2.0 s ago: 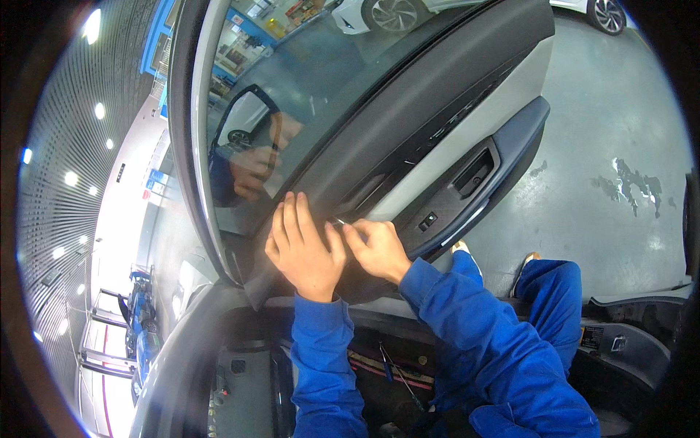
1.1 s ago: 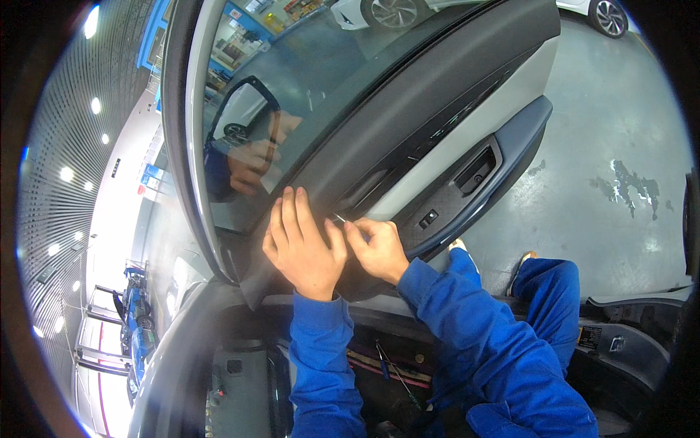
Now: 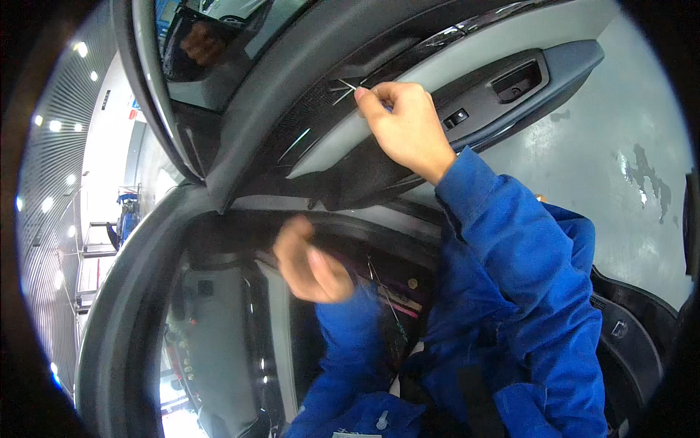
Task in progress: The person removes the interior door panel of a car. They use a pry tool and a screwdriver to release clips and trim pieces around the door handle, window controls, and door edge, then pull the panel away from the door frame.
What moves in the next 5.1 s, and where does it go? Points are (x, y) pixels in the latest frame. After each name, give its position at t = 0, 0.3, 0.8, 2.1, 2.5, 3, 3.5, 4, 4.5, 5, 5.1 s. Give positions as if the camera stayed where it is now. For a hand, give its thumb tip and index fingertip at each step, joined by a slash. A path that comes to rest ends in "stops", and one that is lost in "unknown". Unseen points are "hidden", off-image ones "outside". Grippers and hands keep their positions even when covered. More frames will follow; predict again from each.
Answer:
small blue-handled screwdriver: (359, 91) (376, 99) (383, 110) (379, 105) (378, 104) (380, 104) (380, 107) (399, 126) (524, 140) (520, 144) (509, 129)
blue-handled forked pry tool: hidden hidden (369, 297) (385, 179) (384, 170) (390, 159) (392, 144) (381, 130) (384, 124) (378, 124) (378, 124)
left hand: (317, 226)/(296, 210) (379, 284)/(378, 288) (381, 303)/(379, 305) (403, 210)/(414, 192) (373, 196)/(412, 172) (377, 186)/(418, 154) (380, 169)/(421, 150) (369, 137)/(407, 117) (384, 108)/(393, 100) (393, 104)/(394, 101) (396, 108)/(392, 103)
right hand: (356, 93)/(368, 108) (387, 121)/(404, 119) (409, 176)/(426, 128) (392, 120)/(390, 104) (391, 117)/(389, 102) (387, 116)/(391, 111) (390, 123)/(389, 109) (405, 149)/(396, 116) (527, 157)/(525, 149) (506, 131)/(520, 140) (495, 113)/(508, 116)

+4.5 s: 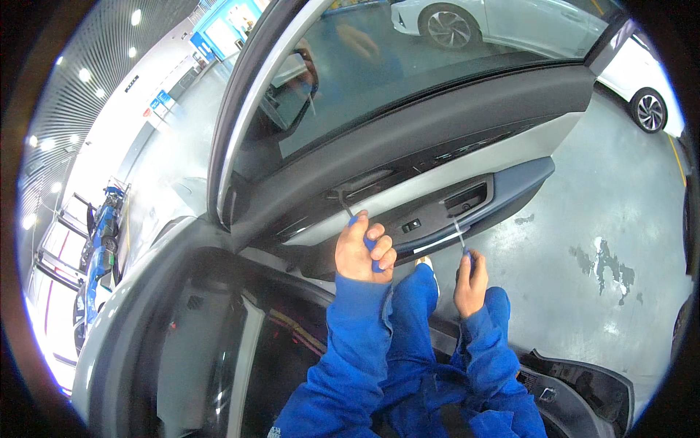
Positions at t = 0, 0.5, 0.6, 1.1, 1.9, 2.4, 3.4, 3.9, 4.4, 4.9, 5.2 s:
small blue-handled screwdriver: (464, 245) (461, 248) (455, 236) (442, 229) (441, 230) (439, 235) (381, 223) (360, 221) (337, 207) (426, 269) (470, 284)
blue-handled forked pry tool: (358, 223) (355, 225) (355, 224) (352, 229) (344, 234) (344, 249) (362, 255) (357, 250) (301, 250) (396, 300) (447, 309)
black door handle trim cover: (363, 181) (363, 181) (363, 181) (363, 181) (363, 181) (363, 181) (363, 181) (363, 181) (346, 188) (339, 197) (339, 299)
left hand: (358, 216)/(366, 211) (365, 215)/(366, 212) (366, 217)/(364, 212) (362, 226)/(359, 220) (356, 237)/(352, 226) (351, 244)/(354, 235) (328, 222)/(322, 207) (333, 227)/(322, 210) (324, 216)/(313, 202) (315, 222)/(307, 208) (336, 309)/(331, 303)
right hand: (464, 258)/(464, 252) (450, 238)/(461, 245) (445, 223)/(455, 226) (435, 216)/(445, 212) (438, 215)/(446, 217) (434, 214)/(439, 214) (347, 225)/(333, 237) (338, 225)/(330, 236) (312, 205)/(305, 212) (386, 264)/(375, 280) (450, 275)/(441, 286)

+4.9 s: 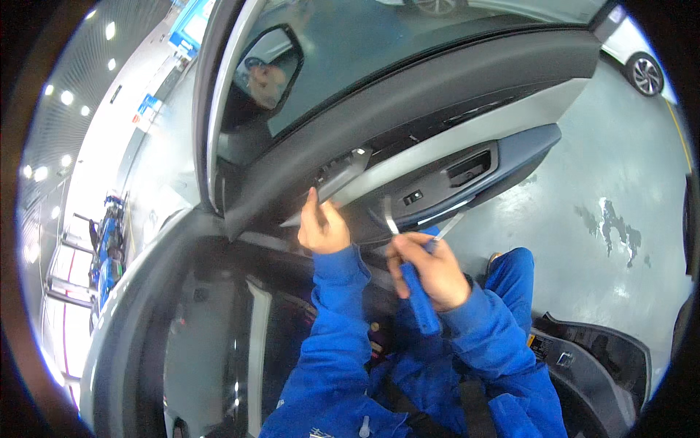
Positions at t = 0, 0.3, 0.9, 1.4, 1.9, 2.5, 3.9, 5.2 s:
small blue-handled screwdriver: (437, 239) (490, 244) (480, 353) (462, 316) (355, 365) (369, 319) stops
blue-handled forked pry tool: (410, 274) (471, 270) (468, 309) (450, 344) (359, 361) (367, 323) (373, 326) (373, 326)
black door handle trim cover: (341, 172) (359, 271) outside hidden hidden hidden hidden hidden
green-handled screwdriver with thick shaft: hidden hidden hidden hidden (356, 337) hidden (412, 308) (387, 206)
left hand: (319, 200)/(308, 188) (349, 287)/(343, 282) outside (263, 434)/(264, 436) (356, 365)/(367, 355) (374, 316)/(370, 323) (408, 313)/(407, 305) (382, 176)/(362, 152)
right hand: (396, 237)/(387, 255) (461, 243)/(453, 255) (454, 292)/(449, 299) (428, 326)/(425, 334) (369, 369)/(368, 363) (363, 358)/(365, 351) (417, 326)/(419, 307) (391, 218)/(396, 193)

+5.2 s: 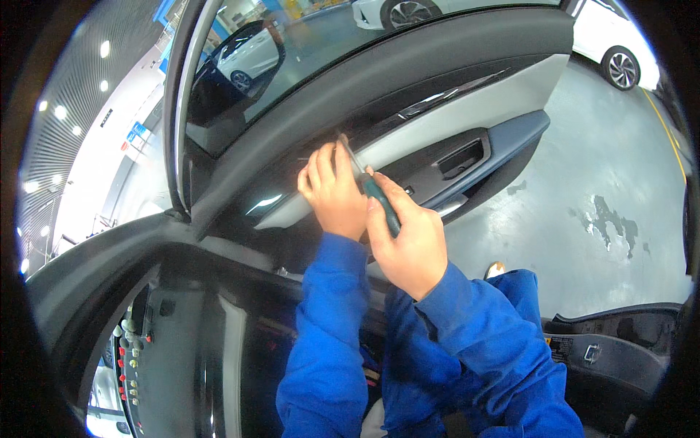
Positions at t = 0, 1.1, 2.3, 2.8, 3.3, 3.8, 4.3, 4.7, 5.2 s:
green-handled screwdriver with thick shaft: (367, 182) (410, 140) (396, 186) (394, 185) (400, 185) (400, 188) (402, 188) (406, 179) (401, 179)
left hand: (362, 168)/(338, 141) (384, 155)/(360, 136) (430, 224)/(407, 217) (438, 219)/(402, 216) (445, 221)/(406, 220) (445, 222)/(408, 222) (448, 220)/(410, 222) (445, 225)/(408, 229) (442, 225)/(404, 225)
right hand: (374, 203)/(378, 175) (412, 162)/(415, 131) (434, 173)/(407, 168) (428, 173)/(407, 174) (428, 184)/(408, 175) (428, 177)/(410, 171) (421, 172)/(408, 174) (405, 145)/(408, 155) (398, 142)/(406, 153)

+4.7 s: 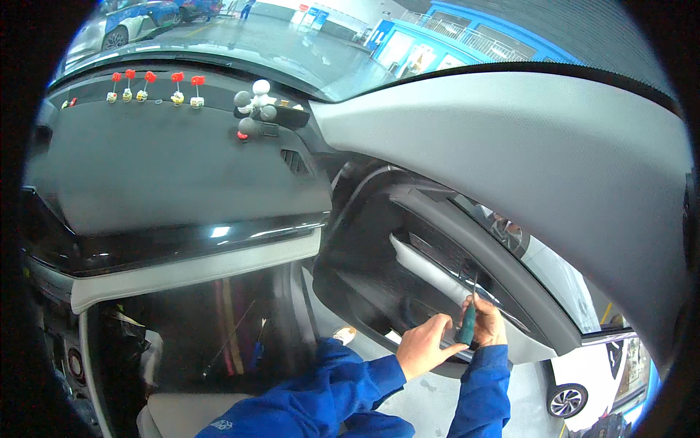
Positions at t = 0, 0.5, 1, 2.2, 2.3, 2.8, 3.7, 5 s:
green-handled screwdriver with thick shaft: (471, 308) (472, 305) (471, 306) (470, 298) (468, 297) (355, 366) (318, 374) (319, 405)
left hand: (463, 346)/(446, 327) (467, 344)/(449, 323) (471, 346)/(456, 319) (461, 292)/(468, 308) (459, 292)/(466, 309) (365, 390)/(365, 391) (328, 387)/(328, 387) (187, 323)/(178, 317)
right hand: (476, 294)/(469, 299) (477, 289)/(471, 297) (478, 286)/(471, 291) (486, 267)/(478, 268) (486, 266)/(479, 267) (430, 352)/(426, 354) (313, 408)/(328, 392) (352, 412)/(340, 406)

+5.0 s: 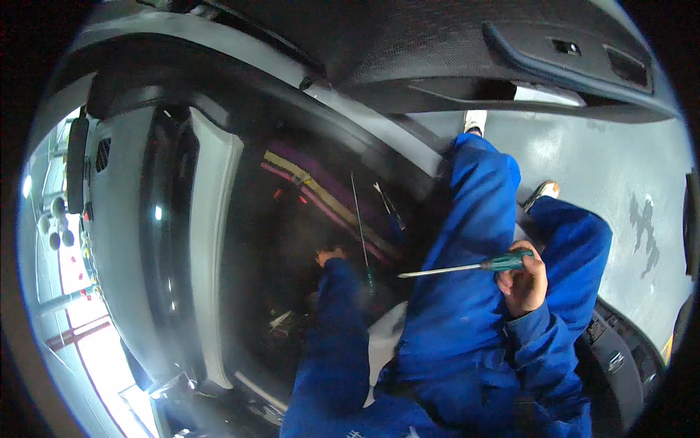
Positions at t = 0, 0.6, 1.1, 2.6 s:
green-handled screwdriver with thick shaft: (485, 265) (607, 270) (686, 206) hidden
left hand: (335, 244)/(325, 246) (626, 104)/(623, 78) (604, 126)/(604, 93) (602, 113)/(591, 68)
right hand: (529, 256)/(512, 250) (627, 252)/(618, 245) unknown

